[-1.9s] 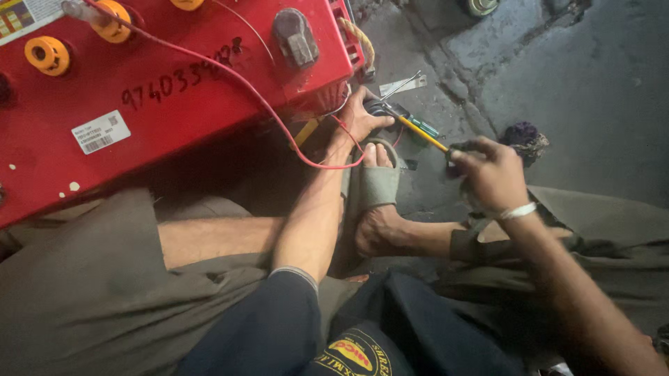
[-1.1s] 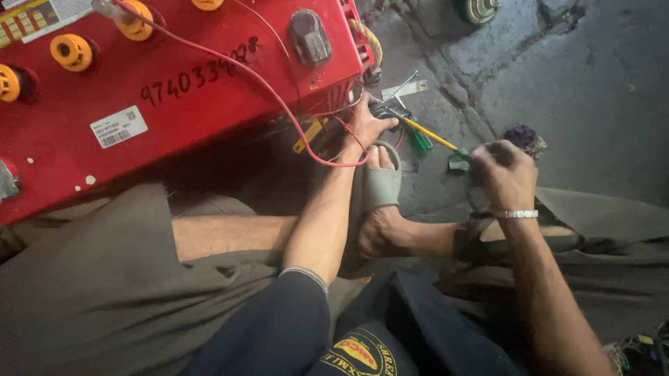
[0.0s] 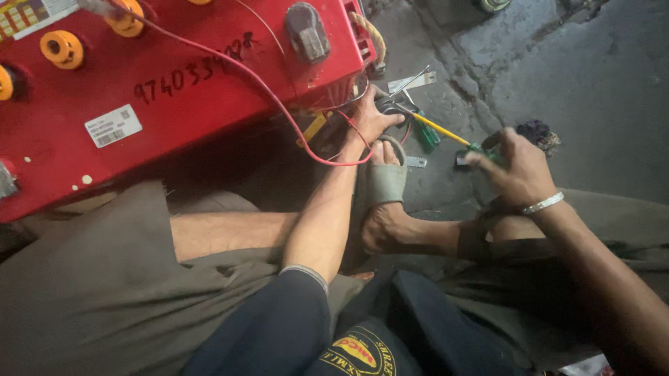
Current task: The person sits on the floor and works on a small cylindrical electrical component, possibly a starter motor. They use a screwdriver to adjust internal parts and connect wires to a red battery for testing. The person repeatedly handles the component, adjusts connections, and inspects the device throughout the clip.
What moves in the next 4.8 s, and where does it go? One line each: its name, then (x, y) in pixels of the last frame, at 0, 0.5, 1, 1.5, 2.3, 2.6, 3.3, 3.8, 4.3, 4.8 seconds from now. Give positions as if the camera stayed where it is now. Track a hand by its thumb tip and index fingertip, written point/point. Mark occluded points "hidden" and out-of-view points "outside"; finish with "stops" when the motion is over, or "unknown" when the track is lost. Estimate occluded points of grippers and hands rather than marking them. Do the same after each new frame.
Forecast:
yellow-shaft screwdriver with green handle: (454, 137) (454, 139) (454, 140) (451, 141) (446, 142) (450, 143) (451, 141) (452, 142) (445, 150) (450, 143)
right hand: (476, 153)/(494, 149) (468, 163)/(492, 154) (466, 157)/(490, 159) (470, 154)/(486, 158) (460, 159)/(490, 148) (472, 151)/(481, 157) (469, 155)/(483, 162) (469, 161)/(482, 152) (469, 161)/(467, 162) (461, 165)/(475, 146)

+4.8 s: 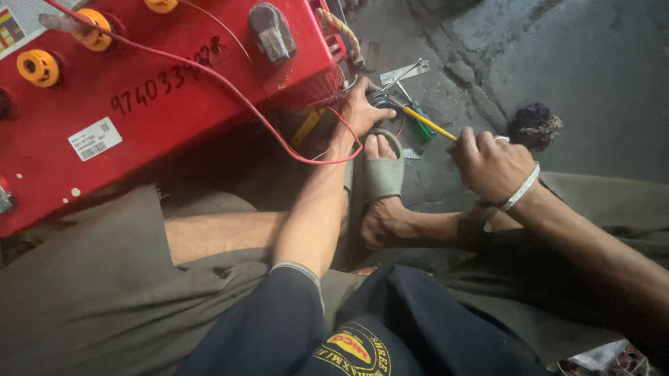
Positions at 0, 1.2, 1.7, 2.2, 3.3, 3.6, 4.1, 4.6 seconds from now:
yellow-shaft screwdriver with green handle: (444, 134) hidden hidden hidden hidden (405, 143) (411, 143) (453, 121)
small silver spanner: (402, 75) hidden hidden hidden (395, 98) (385, 78) (368, 102) hidden
right hand: (457, 157)/(471, 135) (429, 131)/(435, 133) unknown

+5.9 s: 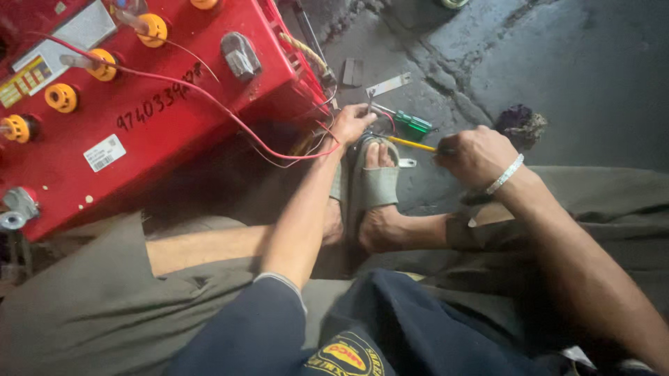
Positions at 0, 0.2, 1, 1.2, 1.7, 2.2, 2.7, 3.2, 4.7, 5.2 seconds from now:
yellow-shaft screwdriver with green handle: (425, 147) (424, 148) (419, 149) (421, 150) (419, 159) (416, 149) (410, 141) (407, 138) (418, 144) (410, 140)
small silver spanner: (370, 107) (367, 107) (357, 110) (356, 103) (356, 101) (351, 101) (345, 103) (343, 106) (365, 107) (320, 130)
long red test wire: (228, 112) (228, 112) (228, 112) (228, 112) (228, 112) (228, 112) (228, 112) (228, 112) (228, 112) (192, 123)
left hand: (368, 113)/(369, 110) (366, 114)/(365, 116) (362, 119)/(361, 118) (363, 118)/(357, 120) (362, 115)/(356, 120) (357, 108)/(353, 120) (350, 109)/(349, 121) (348, 110)/(345, 122) (357, 119)/(352, 118) (335, 132)/(333, 130)
right hand: (436, 160)/(436, 157) (437, 158)/(433, 156) (429, 163)/(435, 157) (430, 165)/(435, 158) (430, 176)/(440, 163) (425, 163)/(446, 155) (419, 154)/(442, 151) (420, 149)/(437, 146) stops

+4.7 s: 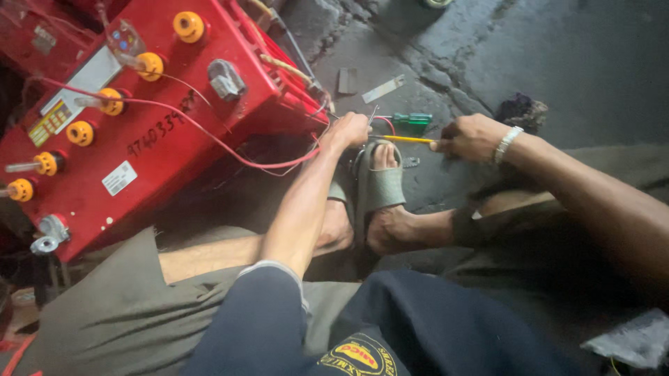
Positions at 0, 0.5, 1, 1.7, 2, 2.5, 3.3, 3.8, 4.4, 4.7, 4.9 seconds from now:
yellow-shaft screwdriver with green handle: (423, 141) (414, 138) (409, 174) (407, 176) (404, 173) (401, 167) (402, 167) (402, 167) (410, 164) (421, 159) (409, 156)
small silver spanner: (372, 116) (330, 143) (329, 155) (330, 145) (330, 143) (326, 138) (327, 155) (325, 145) (332, 151) (339, 152) (330, 147)
long red test wire: (214, 139) (206, 148) (207, 140) (211, 137) (213, 136) (215, 133) (211, 136) (215, 132) (228, 142) (242, 147) (240, 145)
left hand: (366, 128)/(362, 128) (345, 143)/(343, 142) (339, 155)/(334, 145) (344, 149)/(342, 148) (346, 145)/(345, 147) (339, 143)/(339, 146) (326, 149)/(321, 154) (322, 138)/(325, 139) (340, 148)/(344, 148) stops
right hand: (433, 148)/(448, 146) (428, 146)/(441, 141) (422, 187)/(437, 182) (421, 192)/(435, 186) (420, 191)/(433, 182) (422, 186)/(424, 170) (421, 185)/(428, 173) (421, 184)/(427, 171) (433, 179)/(433, 171) (434, 164)/(447, 169) (431, 166)/(438, 148)

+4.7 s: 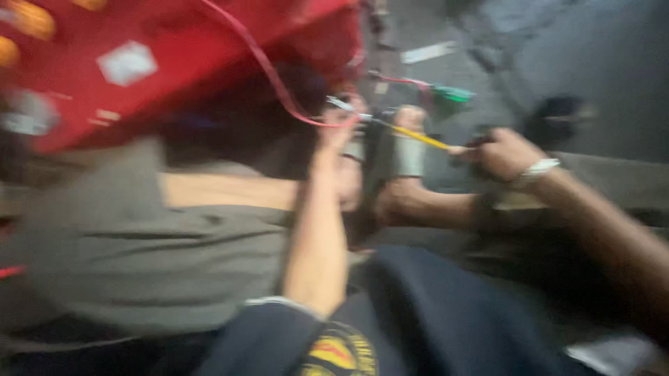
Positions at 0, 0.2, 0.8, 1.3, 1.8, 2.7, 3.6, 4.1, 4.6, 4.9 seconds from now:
yellow-shaft screwdriver with green handle: (437, 144) (428, 137) (421, 143) (420, 150) (420, 143) (420, 139) (424, 137) (420, 143) (448, 131) (485, 108)
round black electrical component: (383, 120) (383, 120) (383, 120) (383, 120) (383, 120) (383, 120) (383, 120) (383, 120) (383, 120) (370, 115)
small silver spanner: (347, 108) (338, 99) (335, 97) (335, 102) (335, 99) (335, 101) (336, 98) (328, 94) hidden hidden
long red test wire: (261, 57) (257, 54) (250, 51) (254, 50) (256, 56) (262, 57) (267, 56) (259, 48) (264, 42) (268, 37)
left hand: (342, 98)/(345, 106) (346, 100)/(348, 103) (345, 102)/(349, 102) (345, 100)/(349, 102) (346, 103)/(350, 104) (346, 102)/(352, 101) (348, 99)/(354, 101) (338, 93)/(344, 98) (345, 101)/(338, 90) (356, 113)/(350, 101)
right hand: (450, 153)/(458, 162) (449, 155)/(460, 138) (440, 160)/(454, 158) (443, 156)/(449, 171) (454, 169)/(449, 136) (447, 162)/(456, 139) (444, 158)/(456, 140) (442, 155)/(450, 158) (479, 152)/(481, 150) (510, 140)/(507, 138)

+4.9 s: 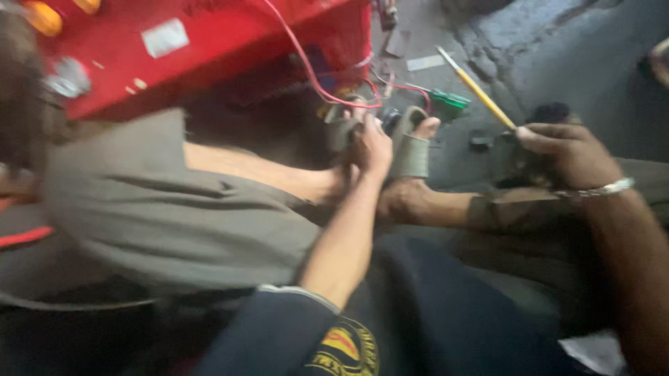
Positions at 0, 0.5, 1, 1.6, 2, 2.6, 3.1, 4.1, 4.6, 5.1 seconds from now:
yellow-shaft screwdriver with green handle: (494, 109) (496, 106) (495, 107) (495, 116) (459, 149) (425, 168) (424, 166) (421, 152) (431, 155) (430, 158)
small silver spanner: hidden hidden hidden (369, 105) (377, 104) (387, 95) (387, 99) (401, 94) stops
long red test wire: (301, 54) (318, 41) (310, 33) (254, 65) (262, 75) (293, 84) (309, 80) (325, 76) (330, 75) (331, 74)
left hand: (376, 121)/(370, 111) (378, 89)/(377, 89) (399, 115)/(399, 112) (374, 110)/(372, 102) (378, 110)/(378, 102) (388, 113)/(383, 106) (390, 119)/(380, 112) (396, 114)/(390, 102) (397, 112)/(389, 100) (395, 112)/(384, 100)
right hand: (519, 134)/(516, 136) (525, 133)/(515, 146) (521, 140)/(511, 146) (514, 140)/(507, 149) (470, 172)/(469, 177) (432, 191)/(446, 188) (431, 191)/(443, 188) (442, 185)/(431, 159) (447, 170)/(448, 172) (451, 174)/(454, 170)

